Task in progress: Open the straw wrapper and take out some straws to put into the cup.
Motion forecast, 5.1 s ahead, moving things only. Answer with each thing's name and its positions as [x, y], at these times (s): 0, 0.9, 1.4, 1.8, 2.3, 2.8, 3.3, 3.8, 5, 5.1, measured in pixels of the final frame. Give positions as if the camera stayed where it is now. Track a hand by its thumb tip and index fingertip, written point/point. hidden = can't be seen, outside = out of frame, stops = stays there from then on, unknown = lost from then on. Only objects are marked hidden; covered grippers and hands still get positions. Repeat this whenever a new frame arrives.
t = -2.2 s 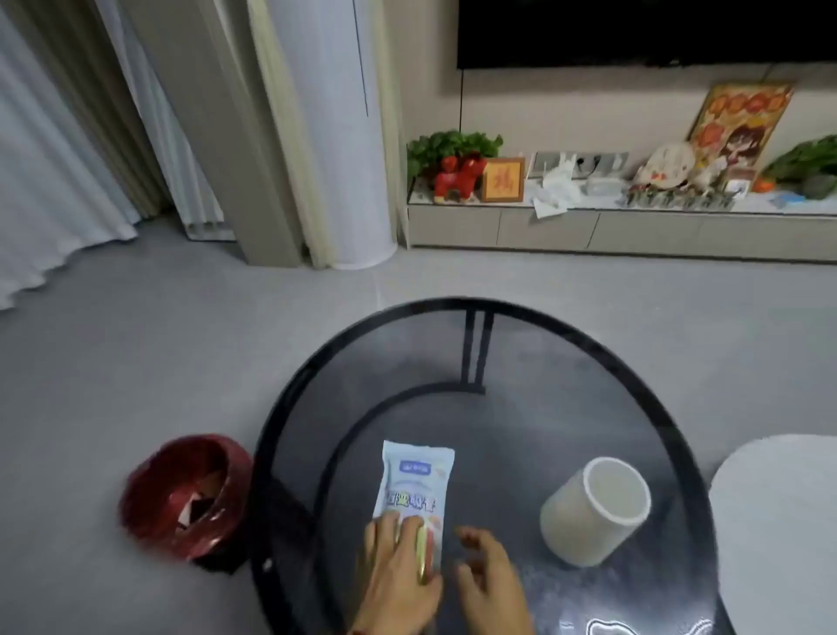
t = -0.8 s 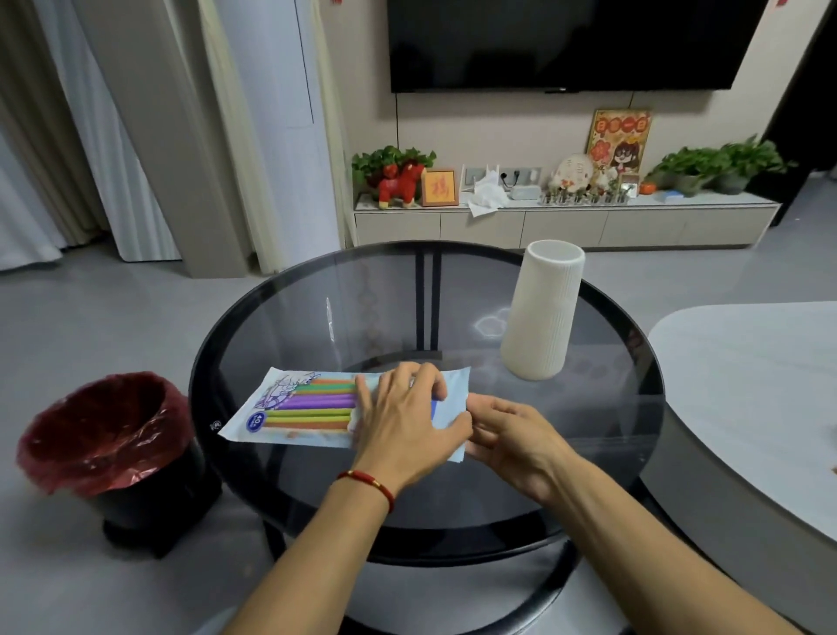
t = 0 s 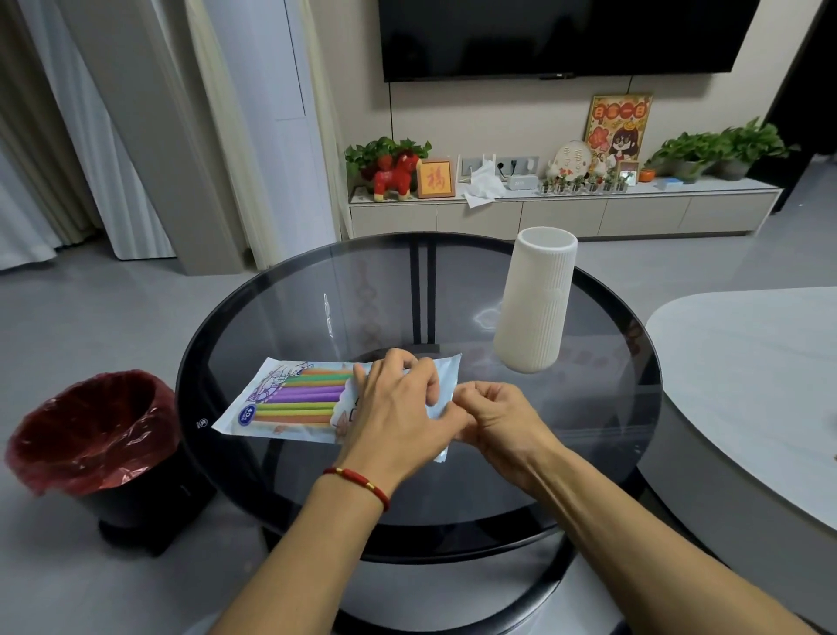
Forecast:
light blue plastic straw wrapper: [340, 403] [332, 416] [343, 407] [325, 420] [322, 428] [290, 448] [294, 444] [279, 447] [302, 446] [302, 446]
bunch of green, blue and orange straws: hidden hidden hidden hidden [429, 405] [458, 397] [518, 371] [567, 285] [608, 172] [584, 203]
left hand: [459, 404]/[429, 405] [428, 390]/[426, 395] [456, 441]/[443, 340] [439, 445]/[434, 352] [435, 451]/[425, 352] [440, 440]/[418, 381] [447, 415]/[443, 407] [448, 428]/[437, 419] [450, 405]/[446, 378] [454, 419]/[444, 379]
right hand: [450, 404]/[445, 426] [442, 408]/[446, 432] [466, 414]/[476, 439] [437, 398]/[429, 396] [457, 400]/[455, 395] [511, 373]/[512, 377] [465, 367]/[463, 385] [530, 293]/[532, 317] [545, 206]/[551, 229] [535, 200]/[548, 217]

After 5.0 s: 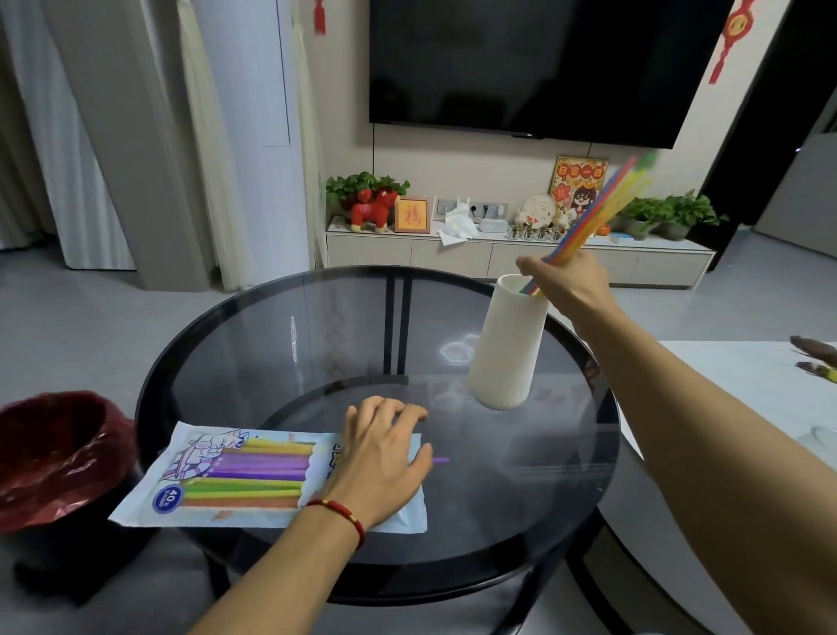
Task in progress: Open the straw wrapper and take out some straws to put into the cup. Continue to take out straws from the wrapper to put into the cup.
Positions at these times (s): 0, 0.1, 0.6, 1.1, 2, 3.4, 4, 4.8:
light blue plastic straw wrapper: [275, 479] [275, 479] [275, 479] [290, 463] [265, 474] [228, 487] stops
bunch of green, blue and orange straws: [578, 232] [557, 256] [529, 285] stops
bunch of mostly purple and yellow straws: hidden hidden hidden hidden [421, 433] [580, 327] [467, 320] [479, 344]
left hand: [428, 440]/[425, 413] [432, 454]/[422, 414] [429, 550]/[419, 422] [424, 502]/[413, 390] [428, 465]/[409, 416] [400, 463]/[393, 453] [413, 455]/[408, 455] [432, 479]/[416, 468]
right hand: [523, 257]/[527, 277] [514, 251]/[525, 266] [563, 299]/[555, 305] [409, 459]/[405, 445] [456, 423]/[453, 425] [559, 305]/[553, 333] [448, 306]/[444, 332] [454, 356]/[459, 373]

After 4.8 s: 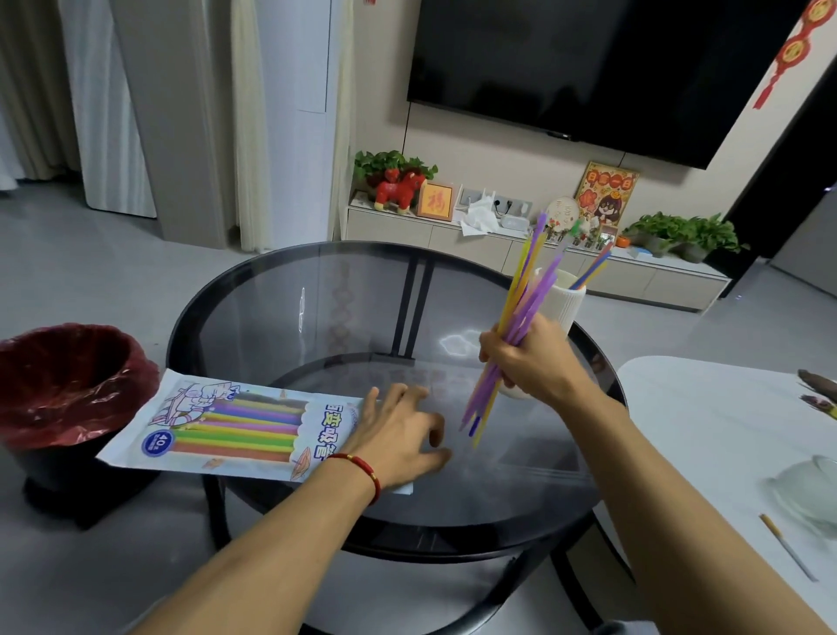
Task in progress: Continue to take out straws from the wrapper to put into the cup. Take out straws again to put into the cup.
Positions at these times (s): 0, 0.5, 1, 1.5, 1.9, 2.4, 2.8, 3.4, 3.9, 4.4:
light blue plastic straw wrapper: [259, 429] [259, 429] [259, 429] [259, 429] [259, 429] [259, 429] [259, 429] [259, 429] [282, 421] [285, 349]
bunch of mostly purple and yellow straws: [510, 330] [511, 349] [507, 358] [499, 342] [512, 354] [715, 330] [683, 247] [571, 275] stops
left hand: [450, 451]/[434, 440] [451, 440]/[439, 409] [457, 452]/[447, 387] [476, 414]/[492, 415] [488, 404]/[501, 425] [430, 416]/[431, 394] [443, 411]/[439, 392] [450, 432]/[435, 389] [420, 465]/[427, 372] [391, 433]/[425, 366]
right hand: [488, 338]/[490, 354] [487, 361]/[485, 385] [481, 375]/[487, 395] [462, 356]/[474, 371] [485, 349]/[490, 376] [692, 300]/[677, 311] [664, 225]/[644, 241] [602, 218]/[598, 224] [462, 405]/[449, 406] [434, 407]/[407, 423]

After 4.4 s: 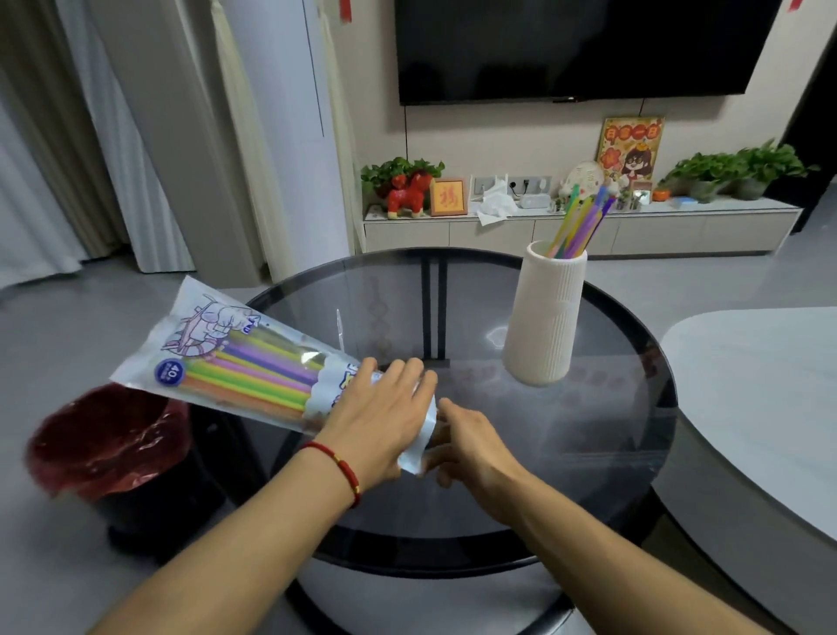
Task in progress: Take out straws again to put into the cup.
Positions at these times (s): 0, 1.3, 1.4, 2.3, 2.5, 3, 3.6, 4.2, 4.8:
light blue plastic straw wrapper: [281, 376] [283, 442] [283, 443] [286, 442] [276, 446] [276, 448] [290, 450] stops
bunch of mostly yellow and blue straws: hidden [438, 410] [448, 408] [509, 395] [543, 386] [612, 257] [542, 323] [539, 323] [587, 298]
left hand: [397, 445]/[422, 370] [437, 423]/[423, 414] [440, 420]/[424, 414] [445, 428]/[431, 428] [436, 433]/[423, 428] [448, 452]/[434, 431] [456, 448]/[446, 421] [462, 449]/[455, 419] [468, 446]/[459, 415]
right hand: [439, 411]/[414, 432] [501, 385]/[503, 388] [507, 376]/[506, 381] [493, 374]/[484, 393] [542, 356]/[529, 379] [583, 244]/[586, 272] [511, 320]/[522, 337] [508, 331]/[516, 351] [542, 303]/[540, 326]

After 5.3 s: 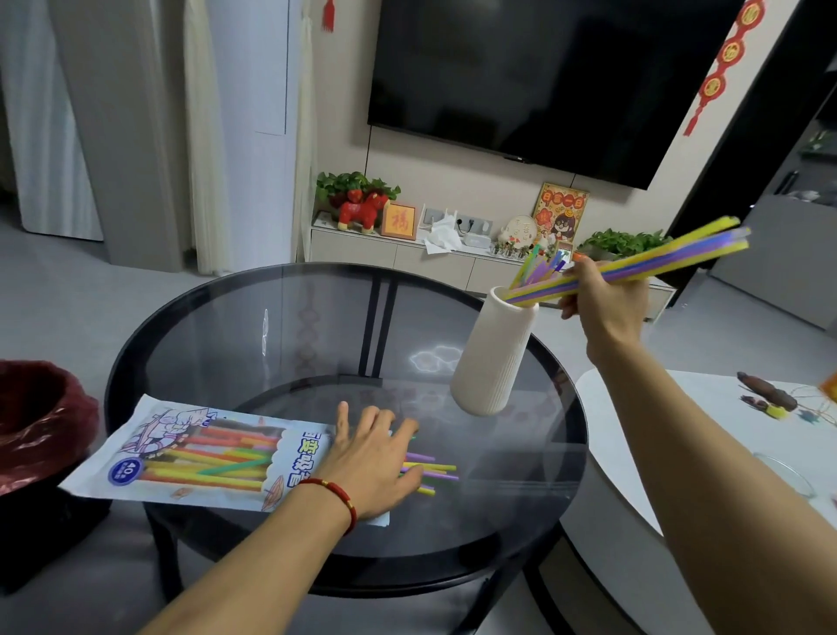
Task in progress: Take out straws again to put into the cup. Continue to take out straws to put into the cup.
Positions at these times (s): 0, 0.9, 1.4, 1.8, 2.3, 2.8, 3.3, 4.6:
bunch of mostly yellow and blue straws: [624, 268] [510, 288] [521, 295] stops
bunch of purple, yellow, pink and green straws: hidden hidden [400, 462] [402, 463] [414, 462] [459, 437] [488, 426] [543, 384]
left hand: [419, 461]/[414, 425] [419, 491]/[409, 412] [407, 502]/[398, 410] [405, 479]/[406, 432] [403, 467]/[401, 453] [404, 457]/[390, 457] [419, 462]/[405, 456] [420, 451]/[420, 436]
right hand: [580, 262]/[572, 281] [518, 259]/[524, 242] [406, 476]/[418, 438] [411, 471]/[429, 462] [443, 475]/[460, 479] [539, 416]/[513, 434] [473, 398]/[450, 421] [513, 367]/[498, 391]

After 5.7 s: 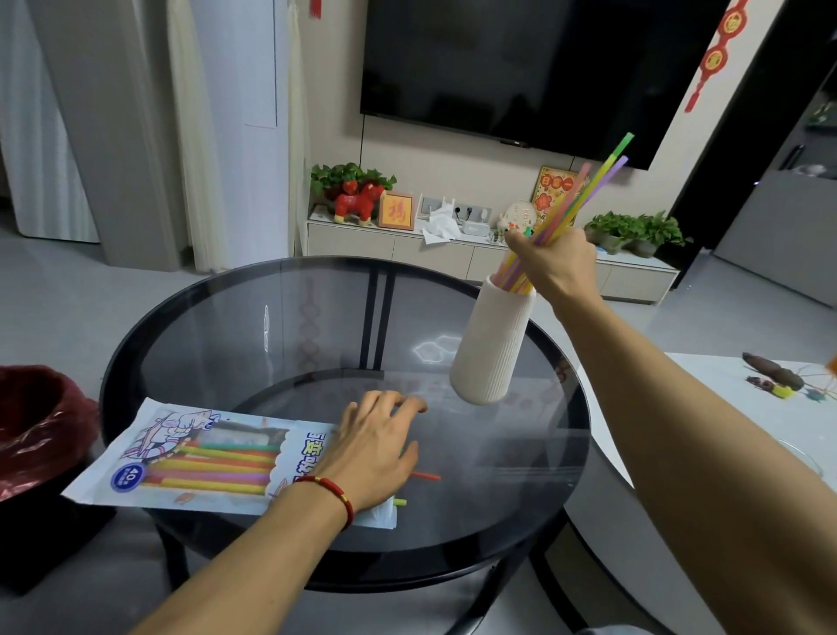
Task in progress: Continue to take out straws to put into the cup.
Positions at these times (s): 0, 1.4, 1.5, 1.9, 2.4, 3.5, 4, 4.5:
light blue plastic straw wrapper: [238, 465] [238, 465] [238, 465] [238, 465] [262, 400] [229, 445] [238, 448] [220, 458]
bunch of purple, yellow, pink and green straws: [556, 225] [513, 269] [518, 279] stops
bunch of red, yellow and teal straws: hidden hidden hidden hidden [406, 463] [411, 432] [441, 411] [520, 330]
left hand: [415, 435]/[425, 402] [420, 456]/[419, 406] [414, 483]/[406, 413] [390, 530]/[388, 407] [368, 484]/[407, 392] [401, 447]/[397, 409] [411, 426]/[402, 422] [397, 460]/[395, 424]
right hand: [515, 233]/[526, 259] [516, 241]/[521, 219] [515, 253]/[509, 240] [428, 414]/[429, 435] [416, 423]/[400, 450] [489, 422]/[481, 411] [460, 414]/[444, 417] [491, 339]/[490, 359]

